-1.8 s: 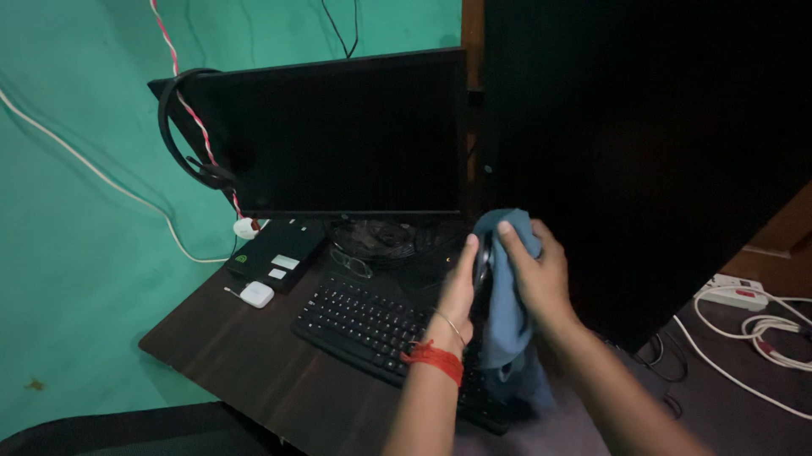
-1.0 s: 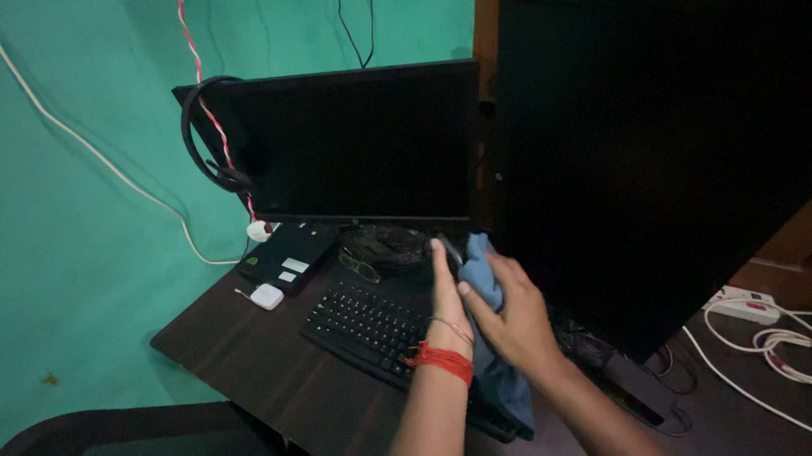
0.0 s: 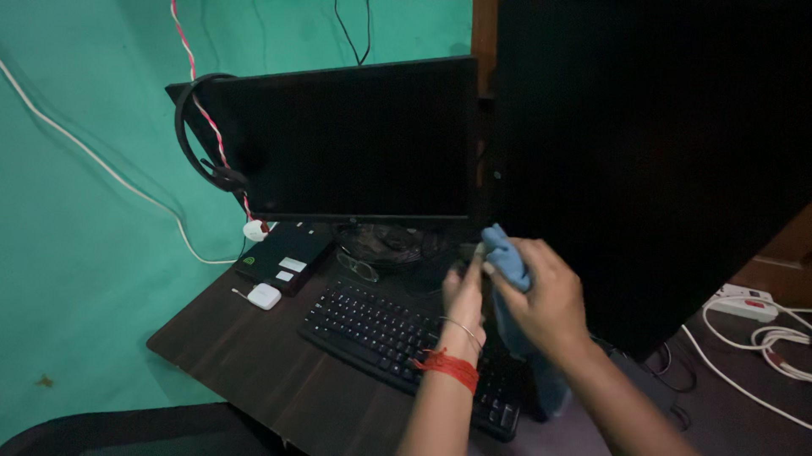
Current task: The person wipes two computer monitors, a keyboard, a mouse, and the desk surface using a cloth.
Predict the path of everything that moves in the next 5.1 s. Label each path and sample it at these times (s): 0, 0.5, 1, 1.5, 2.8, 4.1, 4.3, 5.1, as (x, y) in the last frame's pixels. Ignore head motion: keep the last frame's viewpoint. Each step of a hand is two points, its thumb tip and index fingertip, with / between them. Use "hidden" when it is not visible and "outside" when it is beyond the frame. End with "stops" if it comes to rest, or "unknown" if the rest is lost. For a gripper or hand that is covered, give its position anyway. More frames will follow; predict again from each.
blue cloth: (510, 285) (519, 336) (602, 405) (623, 422) (708, 407) (660, 400) (660, 417) (687, 424)
black computer mouse: (467, 269) (463, 271) (521, 338) (547, 400) (558, 391) (565, 409) stops
left hand: (481, 247)/(487, 252) (473, 260)/(462, 267) (538, 347)/(507, 319) (565, 418)/(531, 378) (576, 427)/(529, 368) (640, 402)/(588, 343) (639, 404)/(593, 341) (653, 410)/(595, 346)
right hand: (490, 270)/(504, 243) (494, 289)/(505, 265) (568, 359)/(581, 354) (579, 370)/(592, 351) (715, 363)/(755, 340) (665, 354)/(657, 314) (638, 377)/(647, 329) (694, 405)/(659, 368)

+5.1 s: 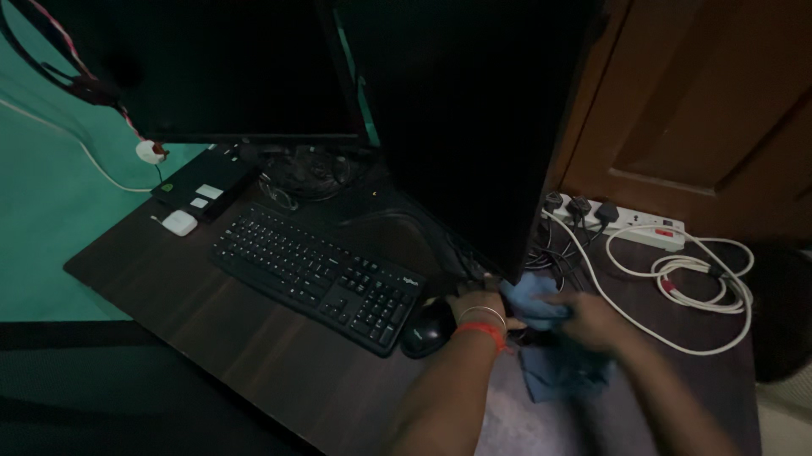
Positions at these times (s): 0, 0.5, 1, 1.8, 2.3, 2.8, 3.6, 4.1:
blue cloth: (553, 339) (537, 312) (593, 318) (561, 307) (605, 296) (595, 297) (596, 331) (545, 300)
right hand: (562, 322)/(538, 289) (556, 335)/(528, 291) (540, 293)/(529, 252) (539, 290)/(533, 261) (534, 280)/(530, 250) (546, 295)/(534, 255) (524, 320)/(531, 283) (536, 332)/(526, 297)

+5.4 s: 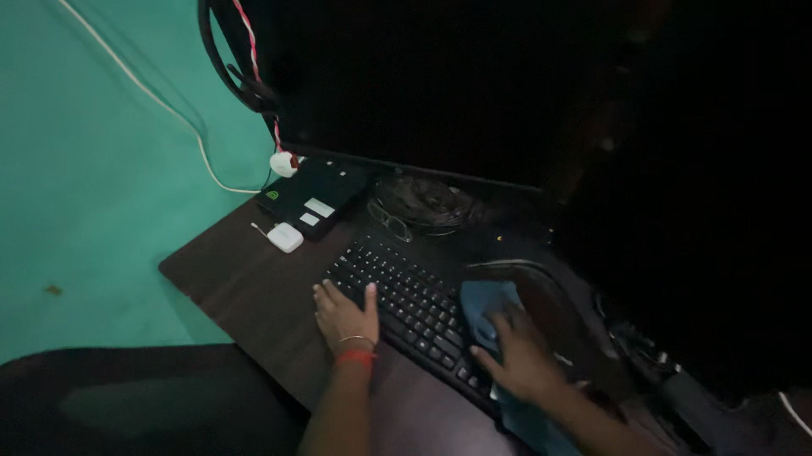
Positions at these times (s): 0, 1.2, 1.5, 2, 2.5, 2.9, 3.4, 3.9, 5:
blue cloth: (495, 323) (453, 302) (467, 311) (408, 270) (370, 272) (430, 303) (416, 281) (360, 253) (441, 267)
left hand: (372, 285)/(325, 280) (347, 280)/(315, 272) (349, 280)/(316, 272) (346, 283)/(315, 274) (340, 290)/(318, 273) (338, 285)/(316, 271) (339, 290)/(315, 274) (331, 293)/(312, 274) (333, 303)/(317, 283)
right hand: (480, 354)/(492, 313) (456, 340)/(448, 294) (466, 353)/(462, 307) (406, 309)/(401, 270) (384, 307)/(367, 277) (441, 355)/(419, 310) (410, 318)/(413, 287) (359, 284)/(355, 261) (431, 295)/(438, 270)

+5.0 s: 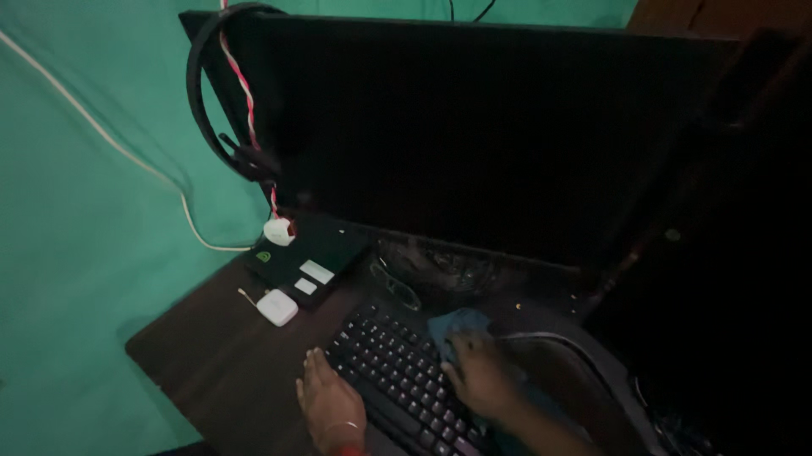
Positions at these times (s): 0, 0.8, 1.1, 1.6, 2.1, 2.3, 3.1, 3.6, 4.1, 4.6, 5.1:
blue cloth: (457, 332) (450, 328) (495, 350) (509, 305) (507, 339) (519, 342) (598, 269) outside (556, 45) (493, 83) (360, 66)
left hand: (334, 375)/(315, 351) (330, 379)/(312, 354) (331, 378)/(314, 357) (328, 381)/(308, 355) (327, 376)/(308, 355) (323, 350)/(301, 342) (488, 181)/(486, 196) outside outside outside outside
right hand: (447, 365)/(452, 334) (444, 367)/(442, 350) (505, 364)/(503, 340) (484, 329)/(491, 299) (539, 380)/(510, 361) (545, 374)/(521, 360) (767, 244)/(766, 228) outside outside (535, 53)/(549, 9) (381, 50)/(387, 6)

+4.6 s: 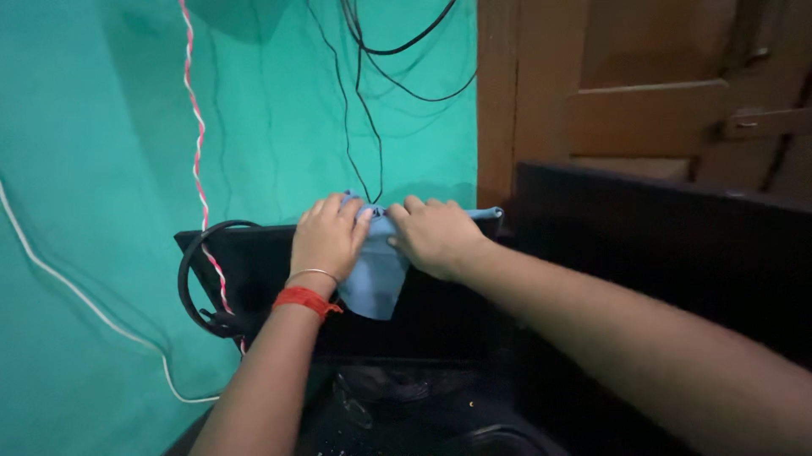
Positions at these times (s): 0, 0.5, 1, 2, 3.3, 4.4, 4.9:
blue cloth: (378, 260) (305, 256) (303, 254) (605, 121) (671, 164) outside outside
left hand: (369, 214)/(360, 204) (287, 218)/(281, 205) (281, 218)/(272, 205) (481, 151)/(489, 128) (632, 135)/(627, 106) outside outside
right hand: (394, 245)/(399, 220) (317, 245)/(318, 221) (313, 244)/(311, 222) (719, 44)/(718, 36) (642, 124)/(623, 114) outside outside

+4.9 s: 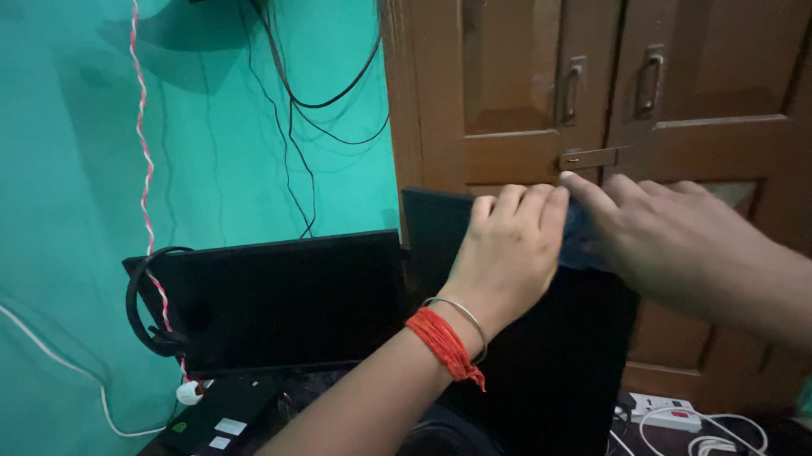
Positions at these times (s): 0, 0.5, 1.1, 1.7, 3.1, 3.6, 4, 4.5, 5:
blue cloth: (579, 238) (476, 205) (396, 207) (306, 247) (285, 273) (346, 373) (359, 412) (396, 383) (395, 301)
left hand: (550, 237)/(559, 190) (454, 224)/(460, 183) (372, 193)/(380, 177) (283, 254)/(293, 230) (284, 339)/(279, 308) (347, 396)/(350, 379) (348, 345)/(354, 344) (365, 356)/(354, 341) (411, 332)/(368, 293)
right hand: (612, 242)/(581, 172) (497, 221)/(475, 173) (416, 205)/(407, 177) (334, 255)/(318, 228) (309, 334)/(287, 320) (383, 390)/(377, 376) (379, 434)/(395, 391) (400, 367)/(403, 372) (409, 339)/(429, 276)

